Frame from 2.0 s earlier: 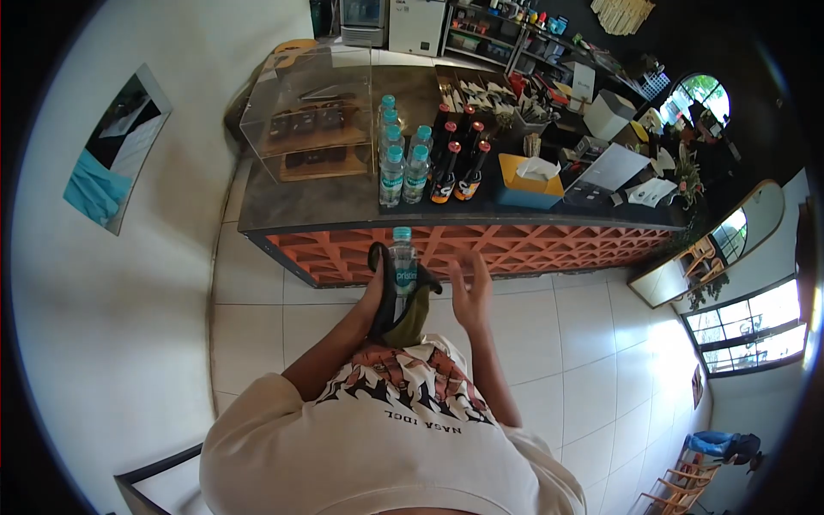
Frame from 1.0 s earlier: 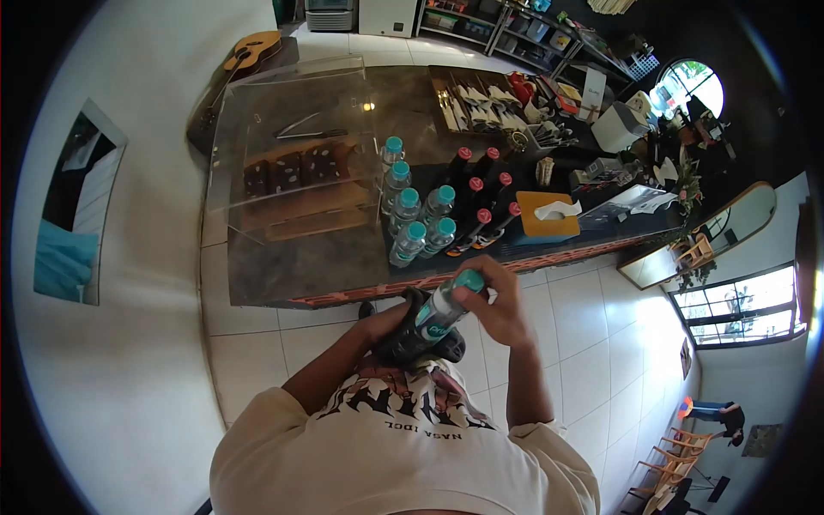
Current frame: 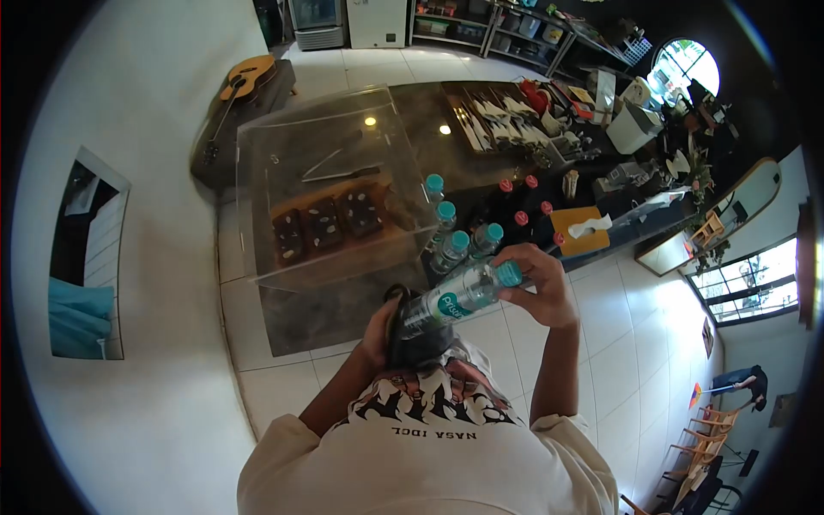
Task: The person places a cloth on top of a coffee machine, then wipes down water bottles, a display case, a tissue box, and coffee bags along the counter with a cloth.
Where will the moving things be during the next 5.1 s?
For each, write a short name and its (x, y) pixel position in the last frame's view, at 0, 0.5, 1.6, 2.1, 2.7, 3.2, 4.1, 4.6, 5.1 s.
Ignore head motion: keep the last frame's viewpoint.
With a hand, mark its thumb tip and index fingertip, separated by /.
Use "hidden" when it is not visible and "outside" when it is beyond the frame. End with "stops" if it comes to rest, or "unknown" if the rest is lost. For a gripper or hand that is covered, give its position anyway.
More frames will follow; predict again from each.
dark grey and olive green cloth: (417, 337) (409, 322) (405, 295) (405, 286) (409, 287) (406, 287) (397, 286) (402, 289) (407, 290)
clear water bottle with teal cap: (457, 299) (457, 282) (491, 239) (512, 151) (484, 177) (473, 188) (466, 213) stops
left hand: (398, 295)/(433, 303) (392, 271)/(429, 285) (384, 279)/(419, 278) (379, 273)/(414, 267) (389, 285)/(408, 269) (380, 278)/(402, 267) (381, 296)/(402, 265) (381, 297)/(396, 277) (387, 302)/(403, 278)
right hand: (496, 299)/(500, 264) (483, 279)/(494, 247) (547, 200)/(548, 190) (555, 120)/(552, 108) (504, 153)/(502, 141) (487, 171)/(485, 160) (475, 208)/(470, 195) (476, 211)/(470, 197) (453, 192)/(456, 174)

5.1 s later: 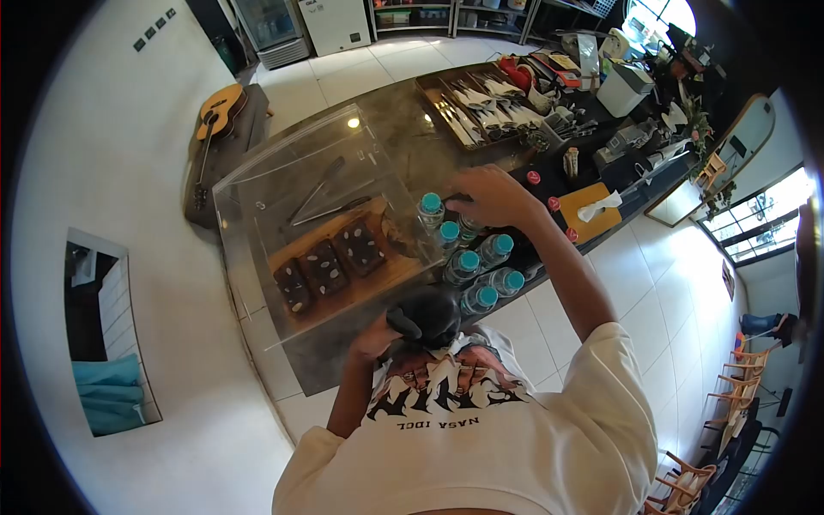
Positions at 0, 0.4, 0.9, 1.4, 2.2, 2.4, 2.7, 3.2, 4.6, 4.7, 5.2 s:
dark grey and olive green cloth: (424, 317) (420, 320) (429, 344) (516, 391) (546, 454) (565, 440) (561, 445) (581, 452) (449, 343) (447, 339) (457, 324)
clear water bottle with teal cap: (430, 212) (428, 207) (511, 134) (566, 365) (584, 441) (584, 440) (596, 429) (597, 444) (568, 204) (546, 180) (478, 167)
left hand: (406, 335)/(418, 304) (402, 338)/(417, 319) (422, 365)/(434, 329) (498, 377)/(513, 350) (591, 441)/(584, 424) (580, 445)/(577, 423) (568, 462)/(573, 431) (574, 469)/(587, 429) (434, 353)/(435, 327) (431, 354)/(436, 325) (450, 346)/(449, 308)
right hand: (452, 211)/(452, 189) (425, 204)/(422, 188) (585, 147)/(576, 127) (621, 366)/(617, 342) (579, 442)/(586, 430) (583, 444)/(587, 432) (623, 410)/(620, 410) (615, 438)/(611, 433) (620, 141)/(616, 156) (587, 113)/(588, 126) (457, 148)/(483, 132)

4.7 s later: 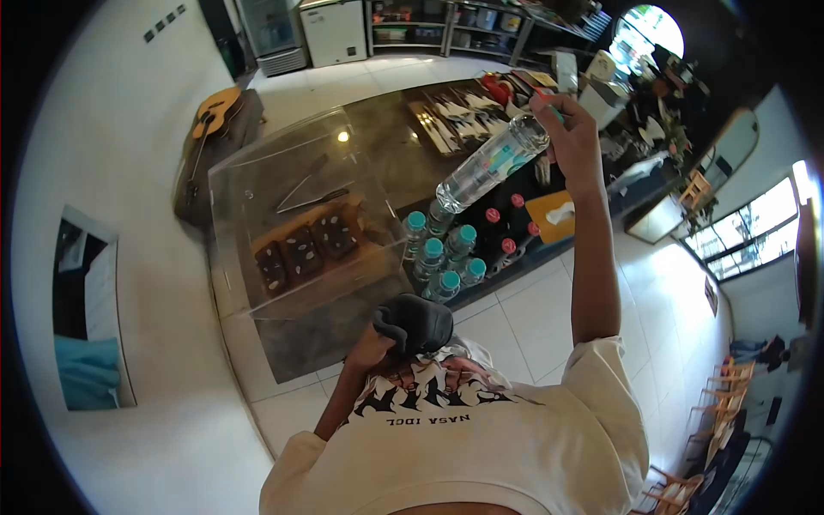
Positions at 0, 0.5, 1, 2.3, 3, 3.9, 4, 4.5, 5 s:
dark grey and olive green cloth: (413, 324) (423, 309) (426, 308) (396, 328) (388, 353) (379, 410) (331, 398) (255, 272) (275, 258)
clear water bottle with teal cap: (494, 161) (444, 162) (417, 193) (405, 202) stops
left hand: (398, 338)/(403, 312) (415, 330)/(416, 296) (423, 329)/(424, 300) (388, 349)/(393, 316) (356, 363)/(381, 346) (340, 406)/(338, 383) (285, 386)/(285, 361) (226, 265)/(217, 241) (279, 232)/(264, 196)
right hand: (532, 103)/(536, 116) (426, 145)/(451, 132) (400, 180)/(427, 167) (397, 199)/(421, 185) (420, 342)/(419, 328) (450, 397)/(449, 371) (427, 373)/(425, 350) (257, 256)/(247, 223) (284, 197)/(285, 179)

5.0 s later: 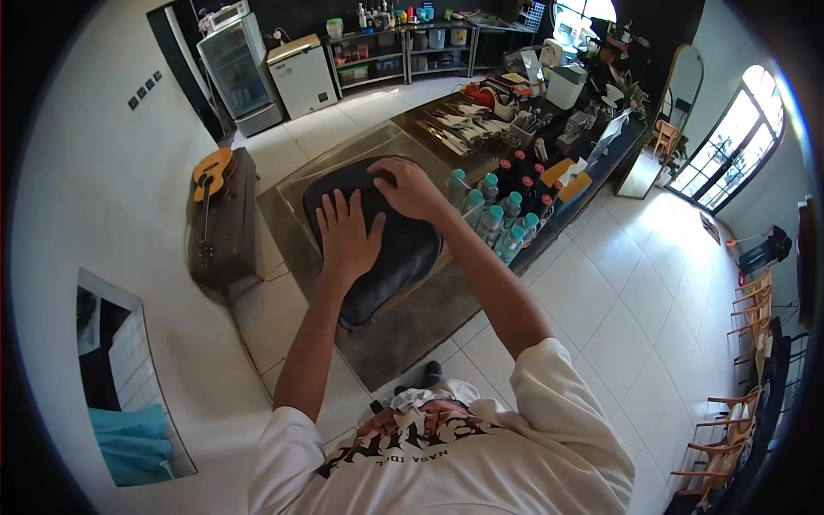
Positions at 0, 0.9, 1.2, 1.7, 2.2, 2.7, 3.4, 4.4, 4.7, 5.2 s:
dark grey and olive green cloth: (376, 242) (379, 202) (374, 225) (375, 224) (360, 195) (373, 236) (349, 241) (290, 215) (307, 267) (329, 286)
left hand: (379, 215)/(354, 191) (398, 207)/(376, 167) (392, 242)/(364, 199) (378, 219)/(355, 192) (373, 161)/(350, 139) (416, 230)/(406, 194) (332, 234)/(303, 219) (293, 212)/(304, 192) (335, 253)/(339, 233) (338, 289)/(335, 267)

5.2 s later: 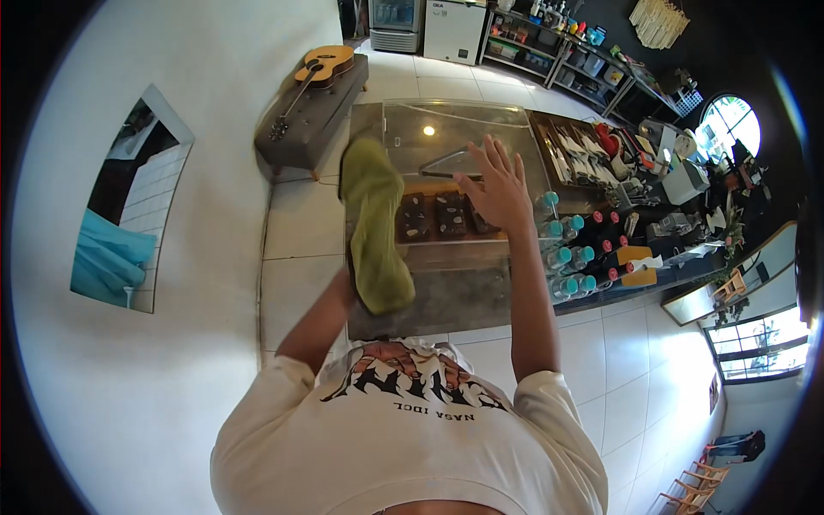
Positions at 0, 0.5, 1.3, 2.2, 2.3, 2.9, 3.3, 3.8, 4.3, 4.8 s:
dark grey and olive green cloth: (375, 225) (370, 191) (415, 219) (484, 234) (486, 235) (501, 236) (532, 237) (522, 231) (453, 278) (435, 328)
left hand: (381, 233)/(391, 211) (399, 174)/(407, 160) (412, 218)/(421, 193) (501, 213)/(528, 188) (504, 192)/(519, 167) (492, 169)/(498, 164) (495, 207)/(497, 182) (498, 219)/(501, 182) (497, 223)/(500, 182) (493, 225)/(497, 188)
right hand: (461, 176)/(476, 144) (459, 176)/(475, 143) (463, 175)/(480, 147) (471, 259)/(486, 227) (477, 268)/(493, 236) (468, 255)/(486, 227) (492, 232)/(503, 215) (480, 241)/(497, 214) (432, 261)/(470, 258) (429, 318)/(446, 308)

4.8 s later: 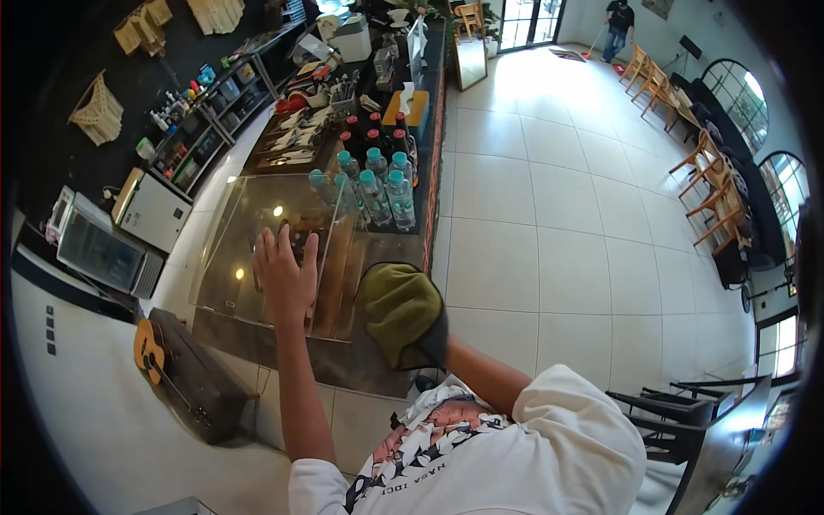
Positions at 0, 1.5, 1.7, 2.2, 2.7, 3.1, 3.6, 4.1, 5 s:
dark grey and olive green cloth: (402, 315) (403, 301) (405, 288) (413, 266) (460, 244) (491, 180) (454, 128) (429, 103) (425, 117)
left hand: (312, 239)/(283, 226) (424, 357)/(405, 330) (428, 346)/(409, 316) (424, 285)/(407, 276) (467, 236)/(459, 240) (497, 169)/(489, 169) (450, 124)/(451, 123) (403, 94)/(392, 91) (392, 105)/(383, 110)
right hand: (390, 319)/(384, 301) (403, 318)/(404, 291) (405, 306)/(407, 279) (431, 282)/(417, 264) (461, 249)/(452, 239) (490, 190)/(486, 188) (463, 122)/(456, 125) (429, 103)/(424, 87) (438, 123)/(410, 112)

